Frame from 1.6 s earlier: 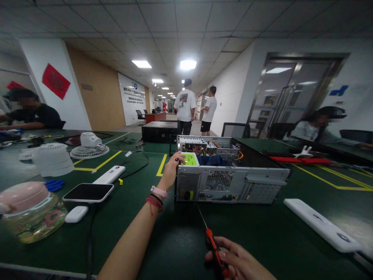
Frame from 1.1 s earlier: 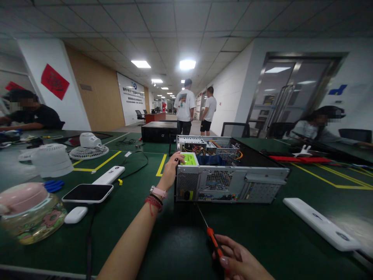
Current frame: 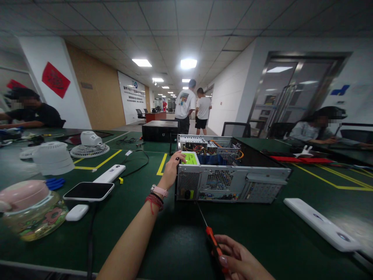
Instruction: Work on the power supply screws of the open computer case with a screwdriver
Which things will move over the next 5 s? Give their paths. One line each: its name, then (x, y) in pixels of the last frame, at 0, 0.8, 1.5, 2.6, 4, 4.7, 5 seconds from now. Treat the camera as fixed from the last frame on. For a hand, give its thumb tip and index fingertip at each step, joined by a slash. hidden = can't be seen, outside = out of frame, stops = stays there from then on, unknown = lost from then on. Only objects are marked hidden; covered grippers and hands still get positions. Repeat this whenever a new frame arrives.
right hand: (216, 252)/(211, 239) (220, 249)/(214, 243) (220, 255)/(211, 242) (221, 247)/(213, 239) (221, 246)/(211, 235) (219, 254)/(212, 240) (218, 258)/(210, 238)

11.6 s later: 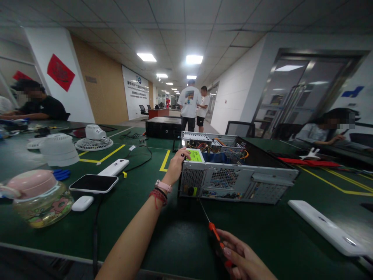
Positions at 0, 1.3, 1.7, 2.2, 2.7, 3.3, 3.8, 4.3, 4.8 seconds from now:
red and black screwdriver: (216, 235) (209, 236) (182, 215) (180, 212) (181, 212) (184, 210) (192, 207) (198, 207) (199, 204)
right hand: (221, 244)/(215, 231) (224, 266)/(205, 239) (184, 246)/(175, 219) (183, 242)/(173, 220) (186, 241)/(174, 220) (190, 237)/(174, 221) (200, 227)/(185, 222) (203, 213)/(189, 213) (209, 220)/(190, 216)

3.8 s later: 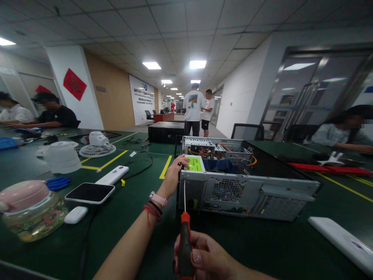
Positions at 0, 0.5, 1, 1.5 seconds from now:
red and black screwdriver: (185, 229) (192, 229) (192, 226) (195, 227)
right hand: (193, 259)/(177, 248) (197, 239)/(182, 235) (203, 250)/(182, 241) (202, 241)/(187, 256)

